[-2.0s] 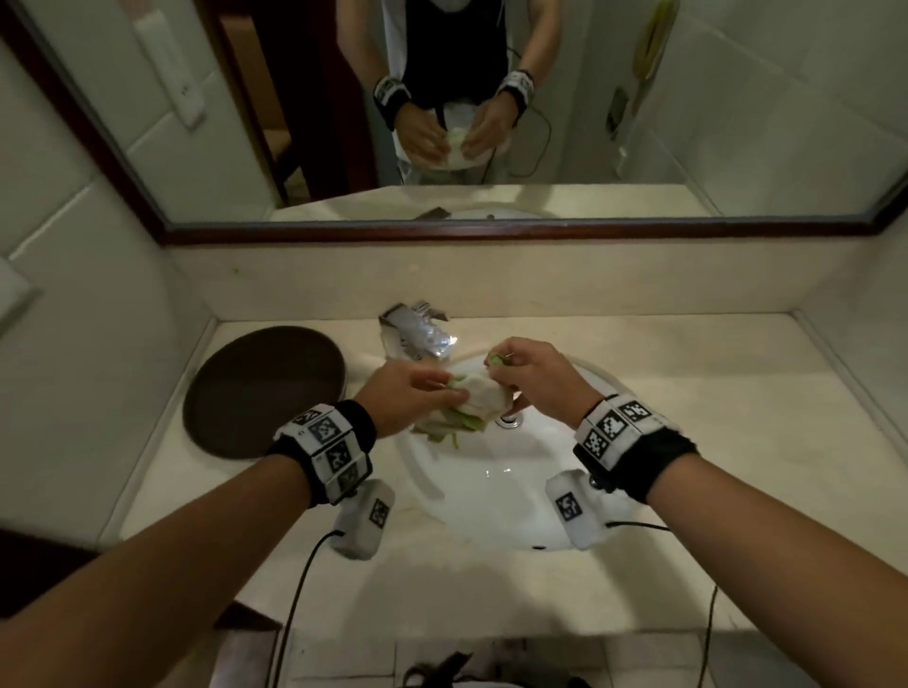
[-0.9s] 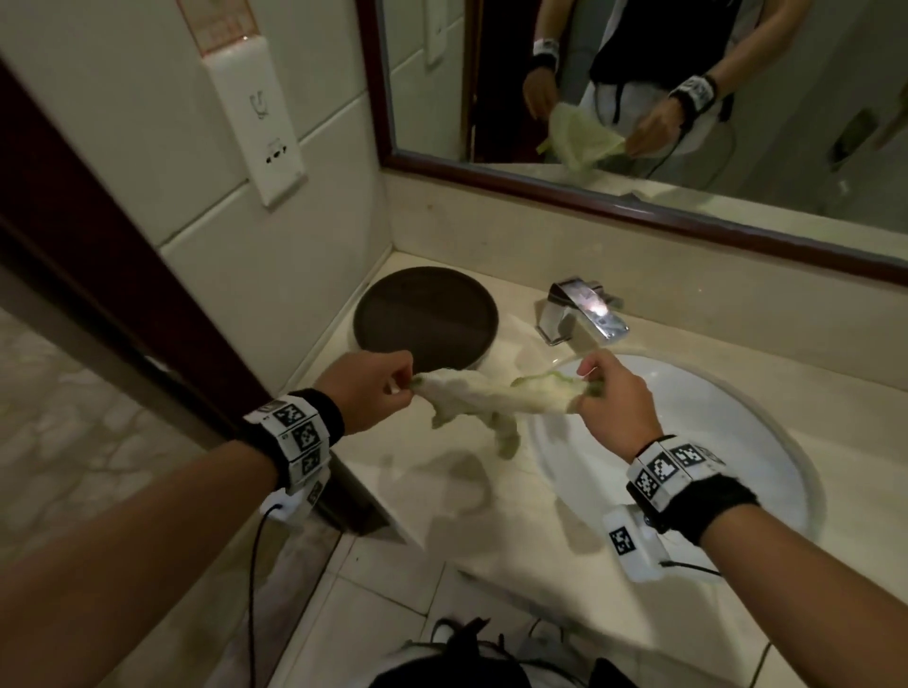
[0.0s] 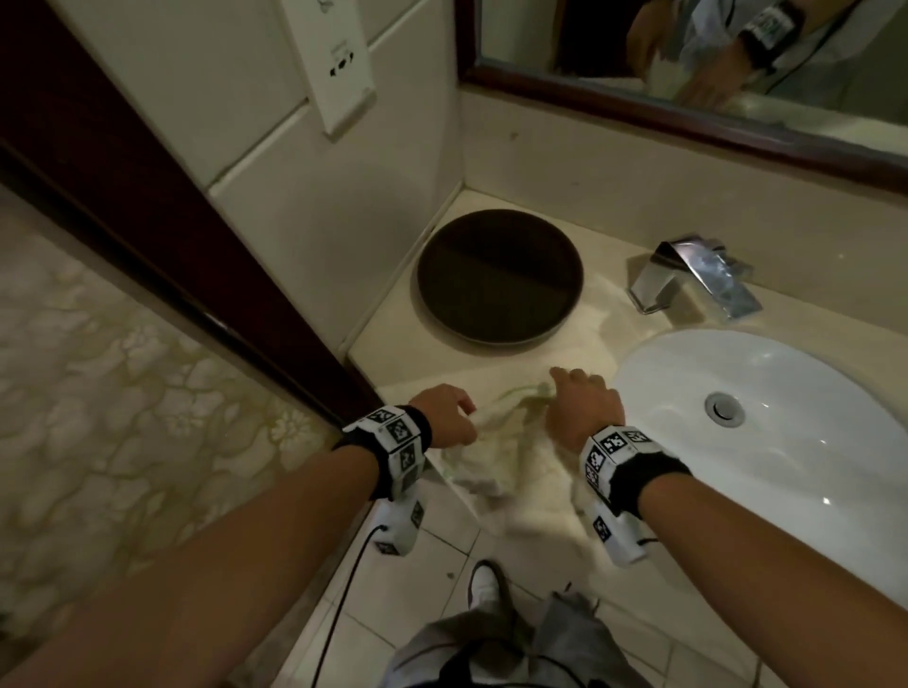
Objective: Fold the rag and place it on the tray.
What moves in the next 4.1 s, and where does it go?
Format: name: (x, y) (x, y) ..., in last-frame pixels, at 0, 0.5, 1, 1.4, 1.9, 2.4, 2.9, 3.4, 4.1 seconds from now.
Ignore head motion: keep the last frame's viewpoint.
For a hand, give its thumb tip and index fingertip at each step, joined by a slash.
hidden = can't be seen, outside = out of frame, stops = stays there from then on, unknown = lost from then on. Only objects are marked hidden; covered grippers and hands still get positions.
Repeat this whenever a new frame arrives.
white rag with green trim: (506, 440) (553, 417) (598, 340) (547, 470) (549, 465) (539, 445) stops
left hand: (472, 436)/(473, 414) (508, 385)/(492, 373) (528, 356)/(532, 335) (500, 554)/(498, 525) (491, 461)/(485, 442) (470, 413)/(473, 413) (476, 432)/(470, 403) (522, 454)/(524, 433) (521, 483)/(512, 432)
right hand: (556, 404)/(553, 371) (590, 378)/(602, 360) (679, 350)/(691, 342) (628, 536)/(607, 504) (617, 452)/(603, 443) (611, 401)/(601, 392) (601, 427)/(617, 397) (578, 443)/(582, 394) (570, 472)/(563, 429)

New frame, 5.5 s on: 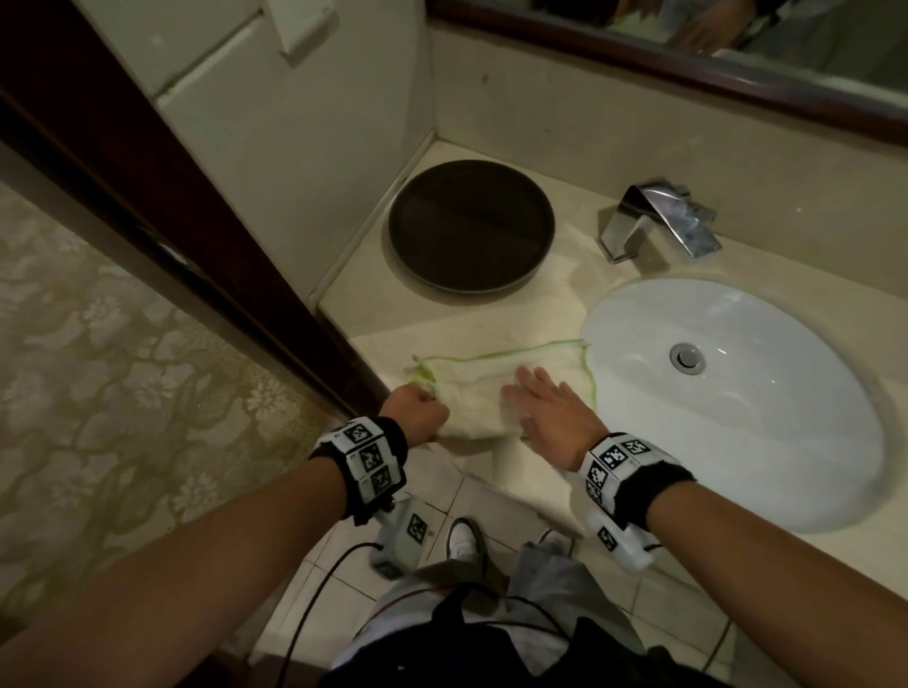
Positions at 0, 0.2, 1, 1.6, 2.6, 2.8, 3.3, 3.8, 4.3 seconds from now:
white rag with green trim: (497, 390) (487, 394) (543, 361) (549, 372) (536, 377) (532, 378) (564, 356) (512, 274) (473, 247)
left hand: (441, 415)/(440, 413) (419, 421)/(419, 397) (577, 391)/(565, 374) (537, 402)/(536, 374) (512, 392)/(500, 352) (516, 393)/(494, 383) (552, 359)/(551, 340) (491, 275)/(493, 243) (452, 231)/(448, 219)
right hand: (528, 421)/(503, 384) (513, 422)/(491, 389) (589, 418)/(577, 387) (569, 407)/(559, 386) (555, 402)/(550, 399) (558, 407)/(547, 393) (573, 336)/(594, 304) (532, 270)/(519, 251) (501, 243)/(507, 216)

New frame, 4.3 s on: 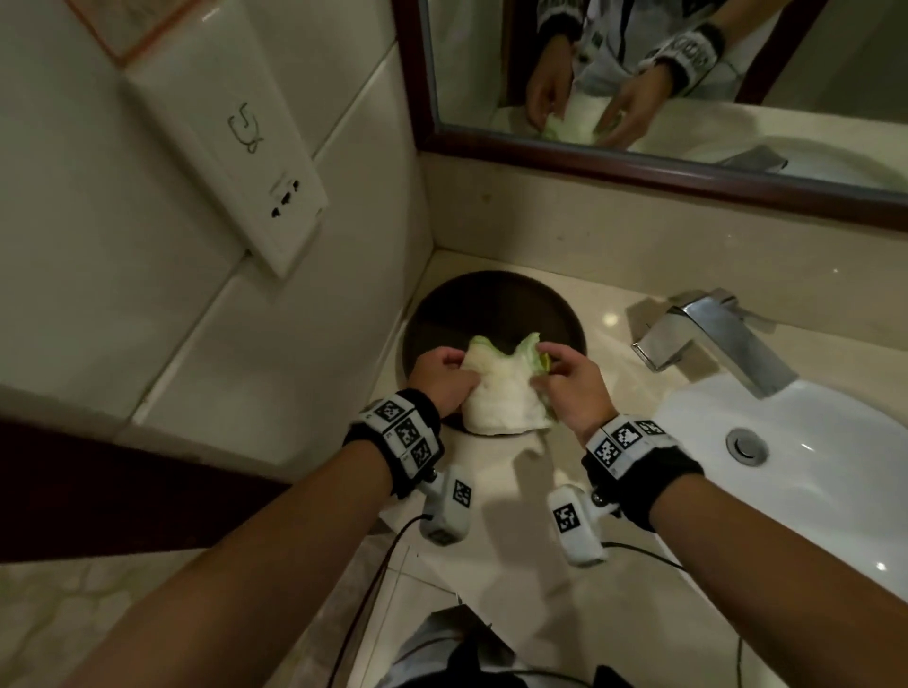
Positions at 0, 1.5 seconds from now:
white rag with green trim: (504, 387) (493, 351)
left hand: (479, 376)/(470, 357) (477, 369)/(476, 335)
right hand: (534, 380)/(535, 345) (502, 379)/(506, 348)

